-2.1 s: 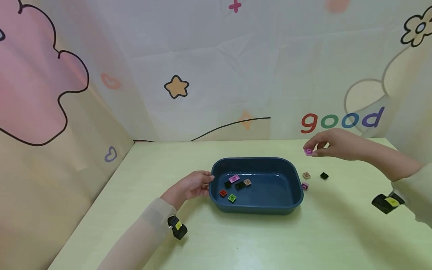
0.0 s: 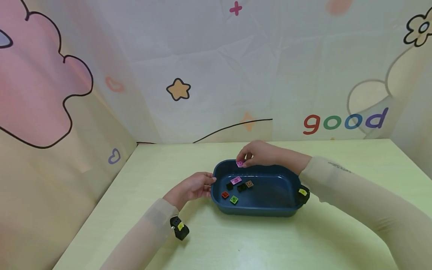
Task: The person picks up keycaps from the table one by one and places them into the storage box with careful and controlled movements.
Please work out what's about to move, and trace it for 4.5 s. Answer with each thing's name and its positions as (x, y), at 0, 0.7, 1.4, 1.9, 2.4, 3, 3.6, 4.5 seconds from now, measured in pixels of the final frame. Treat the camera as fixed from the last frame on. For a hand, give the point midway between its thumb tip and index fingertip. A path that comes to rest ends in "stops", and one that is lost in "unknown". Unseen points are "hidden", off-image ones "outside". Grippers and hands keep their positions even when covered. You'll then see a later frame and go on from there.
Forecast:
pink square keycap: (240, 164) (231, 170) (227, 177) (226, 179) stops
right hand: (240, 163) (232, 168) (227, 173) (227, 176) (226, 177) (229, 169) (244, 159) (304, 165)

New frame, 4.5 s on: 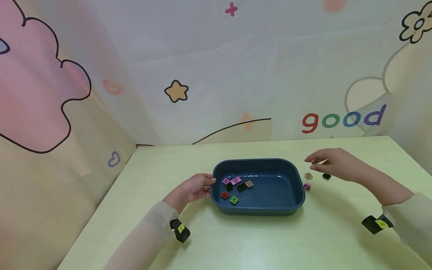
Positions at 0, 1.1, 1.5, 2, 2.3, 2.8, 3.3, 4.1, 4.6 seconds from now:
black square keycap: (327, 176) (327, 176) (327, 176) (327, 176) (327, 175) (327, 175) (328, 168) (315, 154) (291, 153)
right hand: (303, 164) (326, 172) (325, 173) (323, 173) (322, 174) (323, 173) (325, 166) (311, 154) (287, 153)

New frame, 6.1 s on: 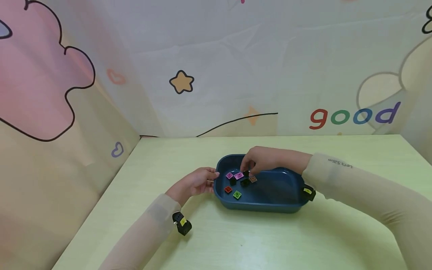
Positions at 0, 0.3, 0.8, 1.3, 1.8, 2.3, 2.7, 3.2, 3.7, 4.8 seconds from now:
black square keycap: (246, 173) (245, 176) (243, 180) (239, 181) (237, 185) stops
right hand: (245, 172) (243, 175) (242, 178) (239, 178) (238, 181) (236, 183) (236, 177) (247, 162) (260, 153) (306, 164)

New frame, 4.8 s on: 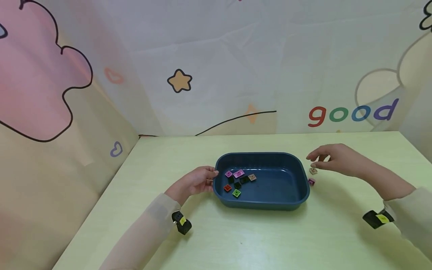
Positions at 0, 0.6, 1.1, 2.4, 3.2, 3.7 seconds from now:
pink square keycap: (312, 181) (312, 181) (311, 182) (320, 168) (326, 152) (315, 145)
right hand: (305, 162) (308, 176) (307, 180) (315, 169) (322, 154) (311, 148)

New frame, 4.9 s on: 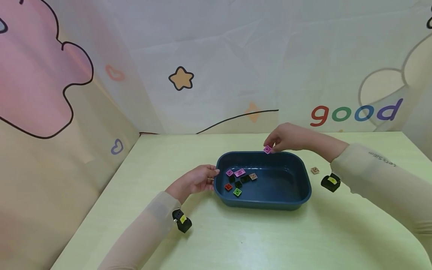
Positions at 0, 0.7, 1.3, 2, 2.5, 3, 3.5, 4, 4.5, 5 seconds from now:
pink square keycap: hidden (252, 157) (250, 162) (249, 168) stops

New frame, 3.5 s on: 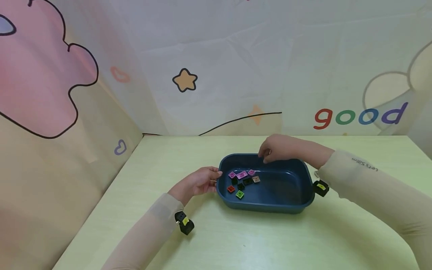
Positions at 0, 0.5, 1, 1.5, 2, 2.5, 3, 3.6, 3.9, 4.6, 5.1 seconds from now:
beige square keycap: (317, 173) (317, 173) (317, 173) (317, 173) (317, 173) (319, 172) (318, 171) (321, 166) (322, 160) (323, 153) (319, 148)
right hand: (260, 158) (283, 153) (307, 161) (315, 169) (313, 170) (312, 171) (313, 171) (315, 166) (315, 161) (317, 154) (312, 150)

